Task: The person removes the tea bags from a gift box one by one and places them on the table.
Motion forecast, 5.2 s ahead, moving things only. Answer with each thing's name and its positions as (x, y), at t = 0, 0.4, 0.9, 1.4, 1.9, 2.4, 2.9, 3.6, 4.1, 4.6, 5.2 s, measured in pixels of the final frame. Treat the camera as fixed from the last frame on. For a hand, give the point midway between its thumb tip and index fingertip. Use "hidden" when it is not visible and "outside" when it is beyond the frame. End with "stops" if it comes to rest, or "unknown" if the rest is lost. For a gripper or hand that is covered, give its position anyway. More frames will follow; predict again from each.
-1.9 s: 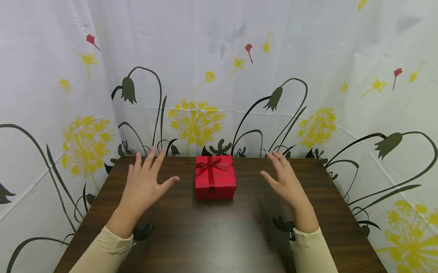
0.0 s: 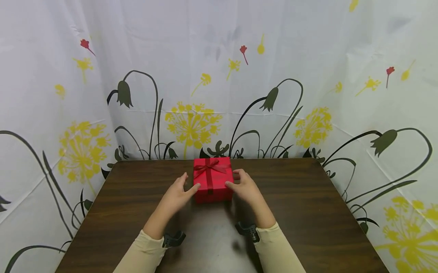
red gift box lid with ribbon bow: (213, 174) (213, 174) (214, 172) (215, 171) (215, 169) (214, 165) (208, 163) (193, 163) (178, 169) (165, 168) (165, 171)
left hand: (185, 178) (189, 182) (191, 180) (190, 178) (190, 177) (189, 175) (182, 174) (166, 175) (151, 179) (136, 178) (138, 186)
right hand: (222, 176) (221, 178) (222, 177) (222, 176) (222, 173) (222, 169) (217, 169) (205, 172) (193, 180) (179, 183) (178, 185)

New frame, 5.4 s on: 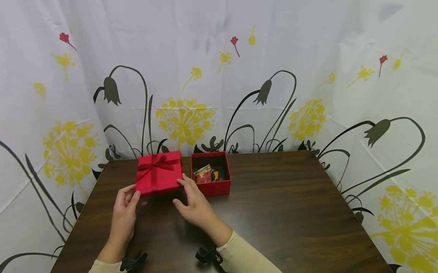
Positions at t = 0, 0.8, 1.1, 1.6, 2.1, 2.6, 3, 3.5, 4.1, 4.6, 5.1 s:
red gift box lid with ribbon bow: (159, 173) (160, 180) (160, 183) (160, 180) stops
left hand: (131, 186) (131, 191) (133, 192) (135, 191) (135, 192) (138, 190) (138, 190) (139, 189) (139, 181) (149, 169) (164, 164)
right hand: (169, 188) (166, 198) stops

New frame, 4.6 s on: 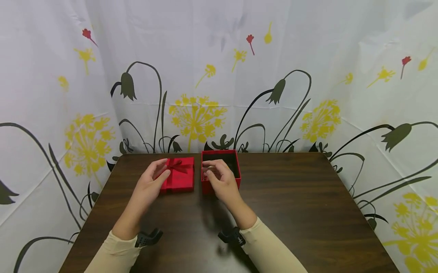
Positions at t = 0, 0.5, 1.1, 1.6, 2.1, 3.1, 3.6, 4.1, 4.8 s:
red and black tea bag packet: (213, 174) (213, 174) (213, 174) (213, 174) (213, 174) (212, 170) (218, 161) (220, 155) (220, 149)
left hand: (162, 164) (176, 160) (199, 158) (203, 163) stops
right hand: (196, 167) (211, 148) (210, 149) (209, 151) (208, 158) (208, 165) (205, 157) (208, 151) (211, 146)

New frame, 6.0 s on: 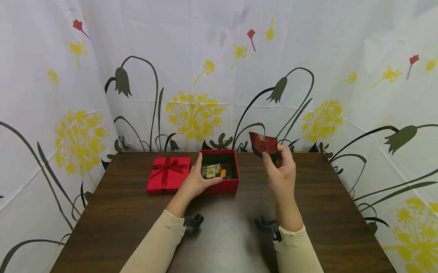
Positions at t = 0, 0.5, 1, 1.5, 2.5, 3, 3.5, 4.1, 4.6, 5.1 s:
red and black tea bag packet: (264, 146) (275, 148) (265, 155) (264, 158) (258, 170) (258, 168) (254, 164) stops
right hand: (257, 150) (270, 150) (268, 153) (258, 159) (251, 174) (244, 174) (241, 176) (241, 176) (240, 175) (240, 167)

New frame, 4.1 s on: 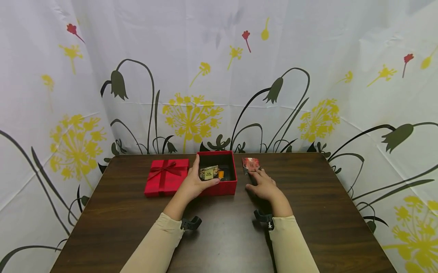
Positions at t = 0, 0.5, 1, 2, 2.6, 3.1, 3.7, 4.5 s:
right hand: (239, 177) (238, 176) (238, 168) (217, 160) (209, 157) (213, 158) (208, 159) (200, 162)

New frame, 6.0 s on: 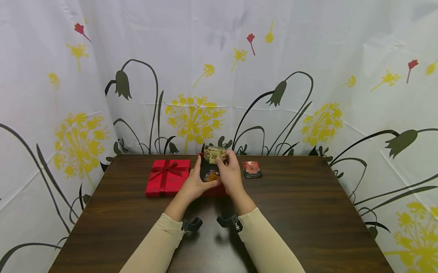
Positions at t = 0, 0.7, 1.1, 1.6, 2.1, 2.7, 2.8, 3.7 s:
yellow-green and black tea bag packet: (215, 156) (236, 150) (253, 152) (262, 153) (270, 157) (273, 168) stops
right hand: (210, 156) (233, 153) (250, 153) (256, 152) (263, 158) (265, 169) (265, 170) (259, 173)

